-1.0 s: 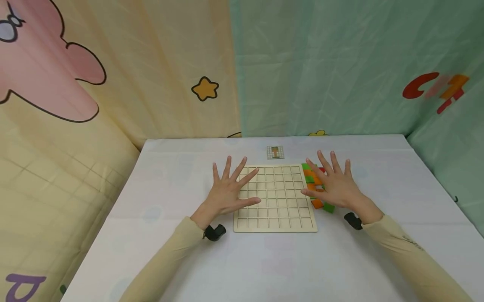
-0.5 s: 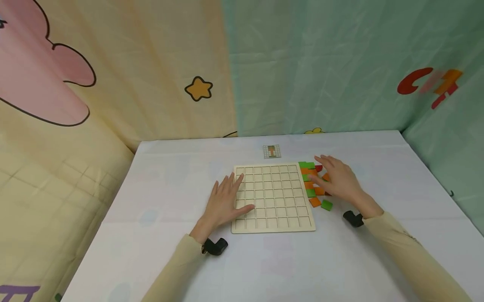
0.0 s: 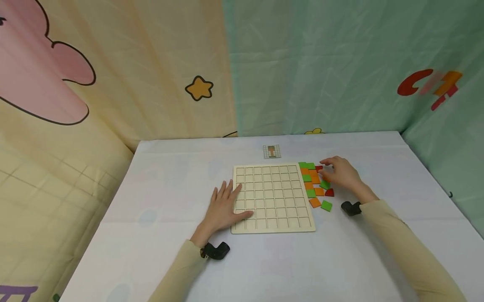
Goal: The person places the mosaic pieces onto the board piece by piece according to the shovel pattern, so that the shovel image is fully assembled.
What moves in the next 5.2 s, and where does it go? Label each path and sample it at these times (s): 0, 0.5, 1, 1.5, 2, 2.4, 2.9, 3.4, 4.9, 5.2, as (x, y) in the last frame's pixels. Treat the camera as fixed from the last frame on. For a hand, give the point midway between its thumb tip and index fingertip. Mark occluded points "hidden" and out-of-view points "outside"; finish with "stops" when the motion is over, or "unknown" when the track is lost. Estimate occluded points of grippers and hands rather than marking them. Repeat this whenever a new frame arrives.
red quarter-circle tile: (318, 168) (318, 168) (322, 168) (321, 165) (295, 161) (274, 164) (258, 168) stops
right hand: (320, 168) (318, 169) (322, 171) (319, 168) (293, 164) (272, 164) (259, 166) (258, 168) (262, 167) (277, 162)

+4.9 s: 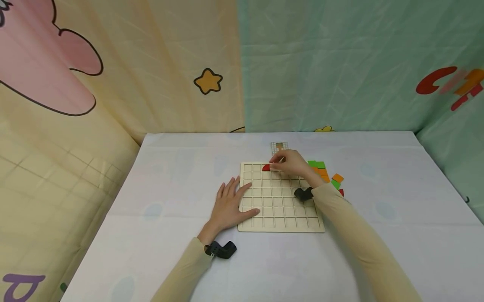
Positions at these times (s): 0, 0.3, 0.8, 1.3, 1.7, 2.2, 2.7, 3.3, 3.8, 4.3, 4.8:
green square tile: (312, 164) (312, 164) (312, 164) (312, 164) (313, 163) (313, 163) (313, 162) (315, 161) (304, 161) (284, 163) (275, 167)
right hand: (270, 165) (286, 160) (303, 162) (310, 164) (310, 163) (311, 163) (313, 162) (315, 158) (305, 159) (284, 162) (274, 165)

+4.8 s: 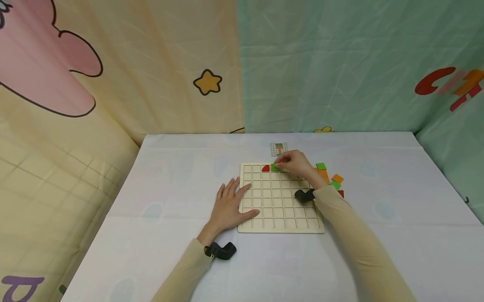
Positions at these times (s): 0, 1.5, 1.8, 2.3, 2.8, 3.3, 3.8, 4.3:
right hand: (274, 165) (295, 160) (313, 169) (334, 191) (338, 195) (341, 197) stops

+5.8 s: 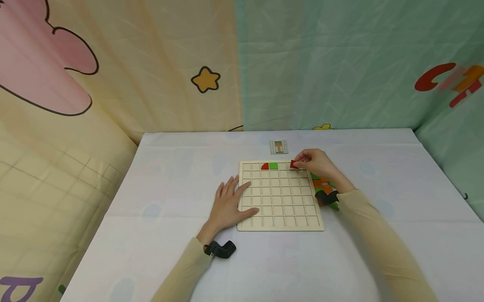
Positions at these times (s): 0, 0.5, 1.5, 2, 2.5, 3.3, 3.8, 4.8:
red quarter-circle tile: (294, 164) (283, 165) stops
green square tile: (320, 163) (320, 163) (320, 163) (320, 163) (320, 163) (320, 163) (321, 163) (309, 161)
right hand: (295, 164) (283, 164) (281, 165) (297, 160) (316, 163) (320, 164) (321, 163) (311, 160)

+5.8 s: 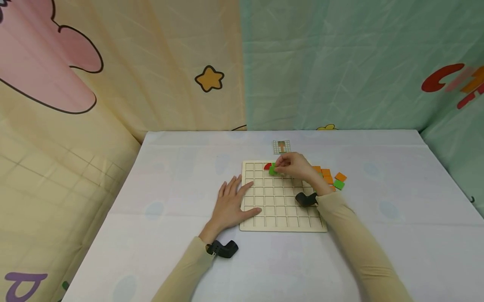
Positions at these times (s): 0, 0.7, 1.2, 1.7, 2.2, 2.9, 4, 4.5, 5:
right hand: (275, 169) (269, 172) (269, 172) (272, 169) (295, 164) (314, 168) (318, 169) stops

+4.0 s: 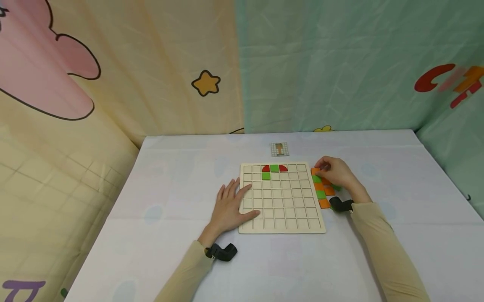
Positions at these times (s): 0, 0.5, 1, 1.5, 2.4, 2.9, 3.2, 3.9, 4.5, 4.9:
orange square tile: (315, 171) (315, 170) (313, 170) (302, 169) (277, 174) stops
right hand: (315, 171) (316, 170) (316, 169) (304, 168) (276, 172) (275, 173) (275, 173) (274, 174) (298, 166) (311, 174)

